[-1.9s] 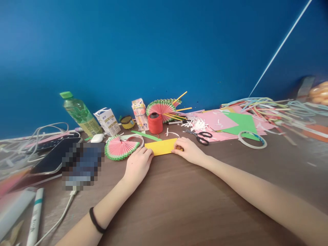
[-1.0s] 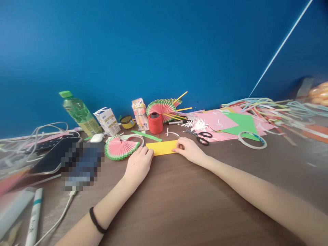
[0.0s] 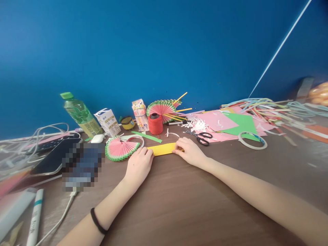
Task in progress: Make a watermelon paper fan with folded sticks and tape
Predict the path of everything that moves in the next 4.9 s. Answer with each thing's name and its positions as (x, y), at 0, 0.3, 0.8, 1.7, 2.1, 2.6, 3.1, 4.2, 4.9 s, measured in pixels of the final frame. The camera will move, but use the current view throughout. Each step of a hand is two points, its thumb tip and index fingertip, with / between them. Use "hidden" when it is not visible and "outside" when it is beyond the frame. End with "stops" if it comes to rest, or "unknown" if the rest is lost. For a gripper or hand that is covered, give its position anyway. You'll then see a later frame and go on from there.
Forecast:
left hand: (151, 154)/(150, 158) (152, 154)/(150, 158) (151, 154)/(150, 157) (151, 155)/(149, 158) (149, 154)/(149, 157) (150, 158)/(157, 152) (158, 166)/(160, 155) (157, 163)/(156, 154) (136, 152)/(140, 148)
right hand: (173, 151)/(178, 152) (173, 150)/(178, 152) (173, 151)/(178, 151) (175, 152)/(179, 151) (175, 149)/(180, 151) (175, 150)/(176, 151) (167, 166)/(160, 154) (178, 151)/(179, 155) (177, 148)/(177, 152)

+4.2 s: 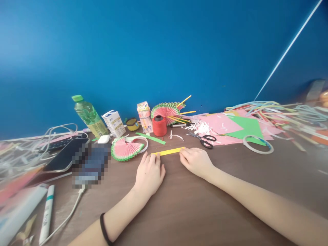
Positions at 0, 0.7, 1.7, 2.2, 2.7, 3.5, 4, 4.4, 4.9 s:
white tape roll: (139, 144) (139, 144) (168, 150) (170, 151) (168, 154) (166, 154) (162, 150) (163, 153) (163, 154)
short white tape strip: hidden hidden hidden hidden hidden hidden (176, 155) (175, 155) (165, 166)
left hand: (161, 164)/(161, 155) (141, 153)/(145, 149) (162, 161)/(168, 161) (165, 163)/(171, 166) (165, 163)/(170, 164) (160, 168)/(170, 160) (160, 160)/(165, 156) stops
right hand: (182, 152)/(183, 157) (181, 150)/(180, 154) (180, 154)/(175, 140) (179, 155)/(174, 140) (177, 151)/(174, 145) (182, 146)/(185, 148) (186, 150)/(190, 153) (186, 149)/(189, 152) (177, 173)/(180, 173)

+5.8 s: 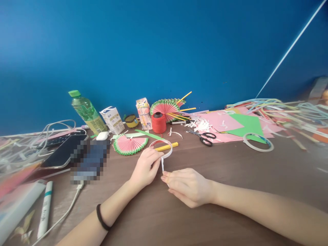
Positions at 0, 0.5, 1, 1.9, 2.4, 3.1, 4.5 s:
yellow folded paper strip: (163, 148) (163, 148) (163, 148) (171, 164) (175, 165) (173, 158) (172, 160)
white tape roll: (161, 149) (150, 142) (148, 142) stops
short white tape strip: (163, 167) (158, 184) (162, 169) (177, 152) (179, 151) (174, 159) (170, 161)
left hand: (160, 158)/(165, 158) (150, 148)/(155, 147) (149, 148)/(154, 146) (161, 163)/(166, 164) (167, 172)/(172, 171) (162, 173)/(173, 168) (167, 170)/(172, 169)
right hand: (172, 191)/(167, 189) (172, 205)/(169, 208) (171, 194)/(169, 195) (177, 153)/(183, 144) (177, 151)/(185, 141) (174, 162)/(175, 147) (172, 165)/(168, 151)

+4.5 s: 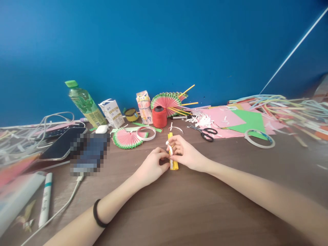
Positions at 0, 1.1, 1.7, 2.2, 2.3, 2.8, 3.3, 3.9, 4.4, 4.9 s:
left hand: (167, 164)/(172, 163) (171, 166)/(174, 163) (171, 167)/(171, 157) (170, 167)/(168, 153) (171, 167)/(168, 153) (170, 167)/(168, 152) (170, 167)/(168, 152) (170, 167)/(170, 165) (169, 167)/(171, 163) (171, 167)/(175, 164)
right hand: (172, 159)/(168, 145) (172, 158)/(168, 148) (172, 156)/(169, 146) (172, 156)/(169, 145) (172, 156)/(169, 145) (172, 155)/(169, 144) (172, 155)/(169, 144) (172, 154)/(169, 144) (173, 148)/(171, 143) (173, 146)/(171, 145)

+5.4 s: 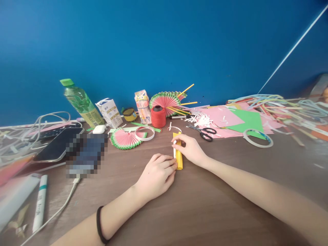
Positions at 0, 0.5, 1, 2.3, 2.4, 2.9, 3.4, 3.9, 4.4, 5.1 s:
left hand: (174, 171)/(182, 168) (175, 171)/(183, 169) (176, 171)/(184, 170) (174, 171)/(181, 164) stops
right hand: (174, 145)/(173, 144) (175, 146)/(173, 143) (174, 147)/(173, 143) (175, 148)/(174, 143) (175, 148)/(174, 143) (175, 146)/(174, 143) (174, 145)/(175, 145) (177, 147)/(174, 151) (179, 145)/(173, 148) (177, 145)/(172, 147)

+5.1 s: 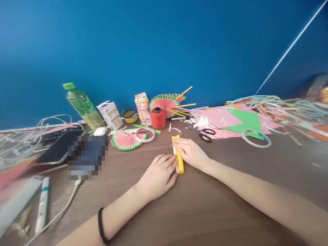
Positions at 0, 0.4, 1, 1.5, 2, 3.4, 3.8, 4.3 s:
yellow folded paper strip: (178, 155) (169, 160) (163, 159) stops
white tape roll: (145, 135) (145, 135) (142, 136) (160, 142) (156, 145) (150, 147) stops
short white tape strip: (176, 158) (166, 162) (157, 160) (160, 158) stops
black-handled scissors: (203, 134) (203, 134) (203, 134) (203, 134) (203, 134) (203, 127) (195, 127) (192, 138)
left hand: (176, 174)/(181, 163) (159, 154)/(163, 158) (141, 142)/(143, 141) (158, 150)/(160, 149) (157, 151)/(160, 145) (158, 152)/(158, 150) (154, 150)/(155, 146) (153, 149)/(154, 146)
right hand: (177, 146)/(172, 148) (175, 149)/(172, 150) (172, 154)/(169, 150) (174, 153)/(167, 137) (174, 153)/(167, 147) (208, 131)/(199, 129) (201, 128)/(191, 125) (201, 131)/(192, 136)

